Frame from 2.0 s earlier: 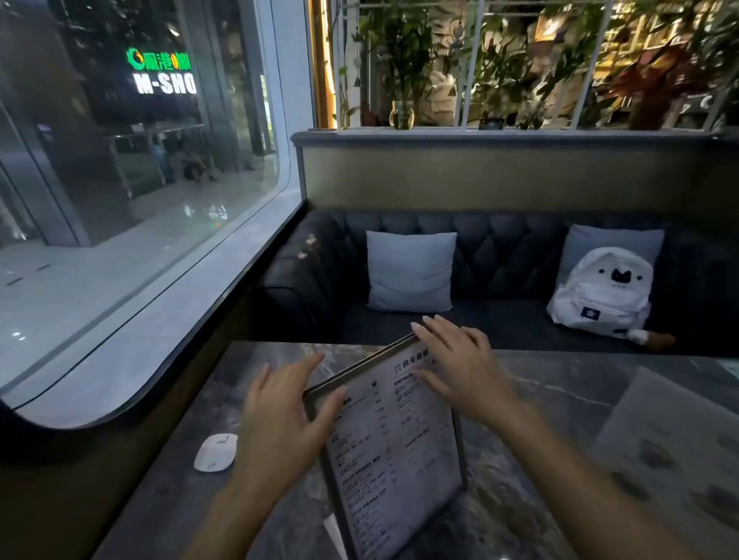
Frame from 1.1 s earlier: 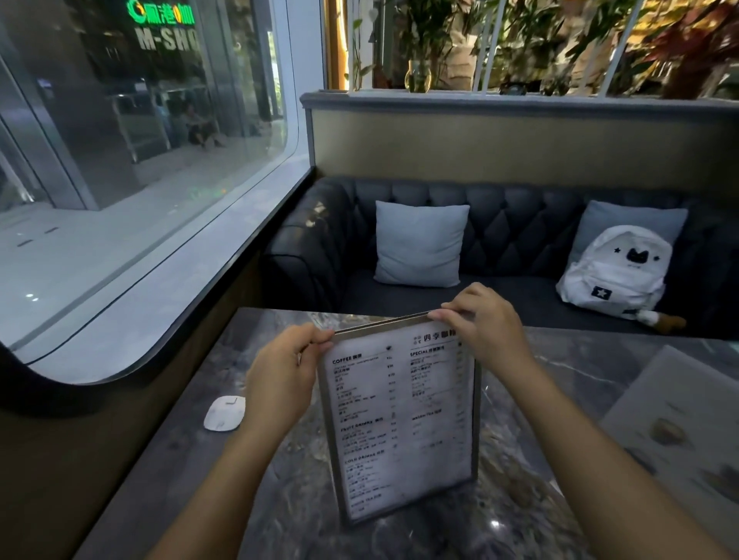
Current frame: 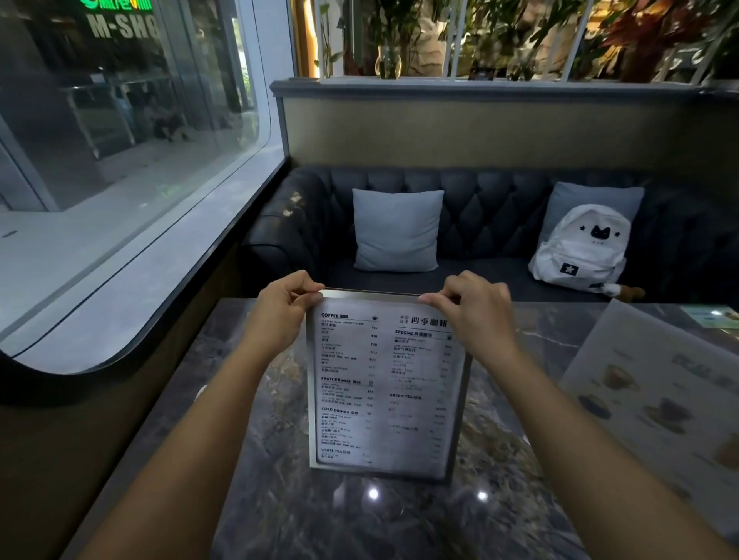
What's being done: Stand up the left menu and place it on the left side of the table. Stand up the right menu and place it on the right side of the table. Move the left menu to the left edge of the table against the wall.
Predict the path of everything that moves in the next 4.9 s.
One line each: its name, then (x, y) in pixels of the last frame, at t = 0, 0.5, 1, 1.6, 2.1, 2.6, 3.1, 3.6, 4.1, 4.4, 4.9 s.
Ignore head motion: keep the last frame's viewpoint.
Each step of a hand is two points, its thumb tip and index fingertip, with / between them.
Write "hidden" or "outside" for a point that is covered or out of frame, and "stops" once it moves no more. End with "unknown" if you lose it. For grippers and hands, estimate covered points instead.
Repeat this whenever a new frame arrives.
acrylic drink picture menu: (658, 404) (658, 404) (658, 404) (676, 440) (665, 432) (656, 428) (649, 431) (642, 426) stops
left hand: (319, 293)/(323, 298) (400, 268)/(393, 248) (611, 298)/(602, 277) (634, 315)/(652, 312) (624, 327)/(643, 324) (632, 339)/(647, 335) (639, 351)/(656, 343) (632, 347)/(642, 333) (502, 307)/(490, 292) (393, 307)/(381, 283) (315, 325)/(278, 306)
right hand: (419, 292)/(444, 308) (498, 288)/(509, 268) (708, 342)/(729, 324) outside outside outside outside outside (603, 320)/(589, 295) (476, 316)/(476, 275) (456, 330)/(477, 301)

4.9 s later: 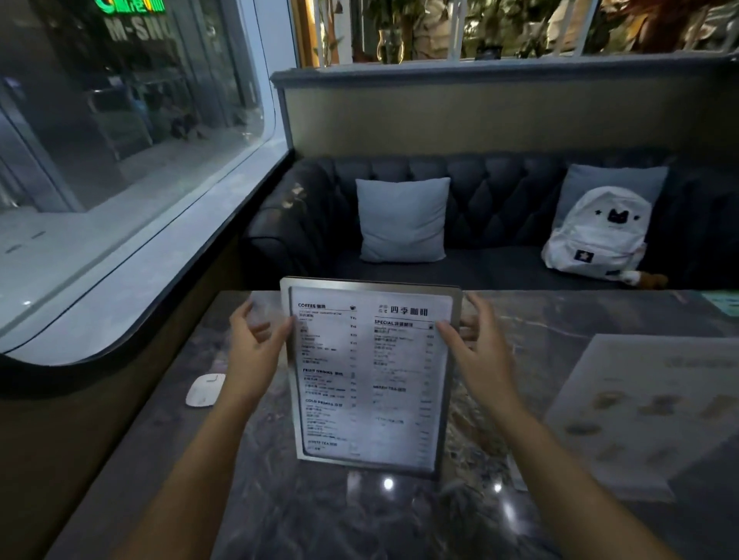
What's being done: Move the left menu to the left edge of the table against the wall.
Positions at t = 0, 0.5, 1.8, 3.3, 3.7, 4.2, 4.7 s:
metal-framed text menu: (369, 376) (367, 374) (42, 527) outside outside outside outside
left hand: (292, 316)/(257, 297) (295, 364)/(303, 364) outside outside outside outside outside
right hand: (437, 320)/(462, 289) (443, 377)/(441, 376) (170, 422)/(152, 425) (144, 479)/(152, 484) (187, 501)/(200, 479) (211, 544)/(191, 497) outside/(186, 485)

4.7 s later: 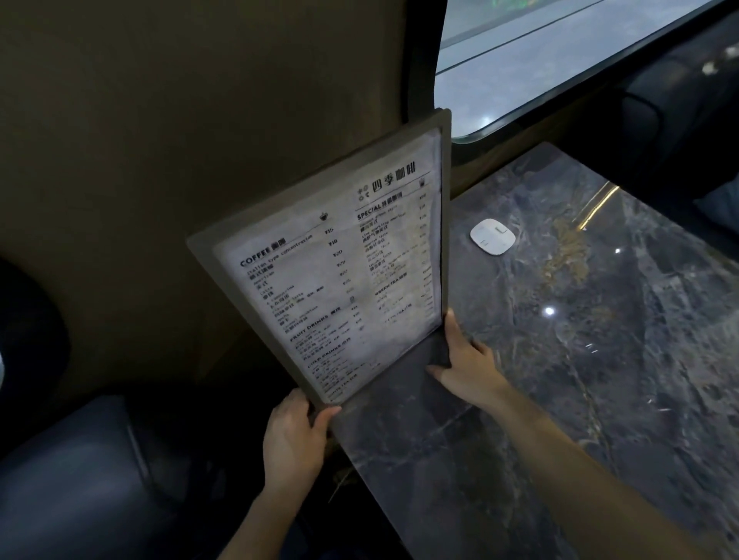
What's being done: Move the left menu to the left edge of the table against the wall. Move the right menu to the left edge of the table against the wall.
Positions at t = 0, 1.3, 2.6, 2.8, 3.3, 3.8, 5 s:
metal-framed text menu: (344, 269) (298, 223) (277, 228) stops
acrylic drink picture menu: hidden hidden outside outside outside outside (661, 261)
left hand: (335, 402)/(324, 393) (298, 353)/(285, 349) (675, 552)/(657, 510) outside outside outside (528, 267)/(544, 264)
right hand: (425, 361)/(448, 305) (388, 325)/(407, 272) outside outside outside outside (710, 276)/outside

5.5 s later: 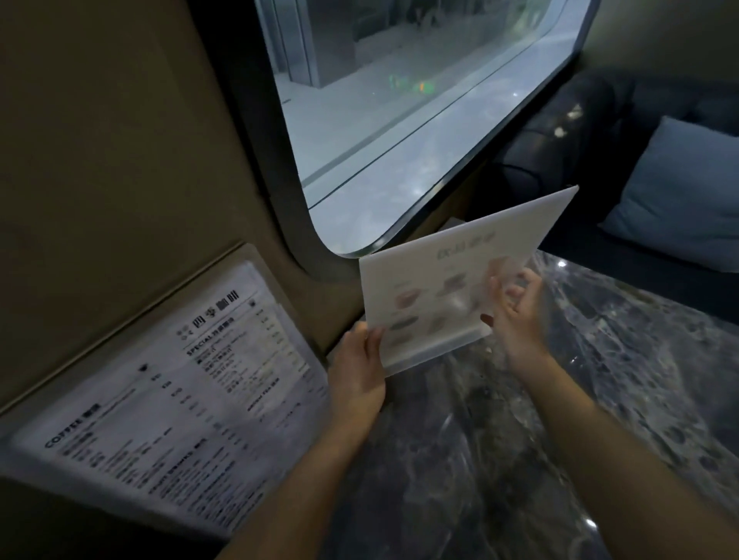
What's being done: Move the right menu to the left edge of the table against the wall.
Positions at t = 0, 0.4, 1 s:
acrylic drink picture menu: (448, 294) (419, 280) (374, 266)
left hand: (377, 324)/(381, 338) (355, 300)/(356, 296) (318, 282)/(315, 268)
right hand: (489, 275)/(507, 267) (464, 259)/(477, 253) (420, 230)/(419, 238)

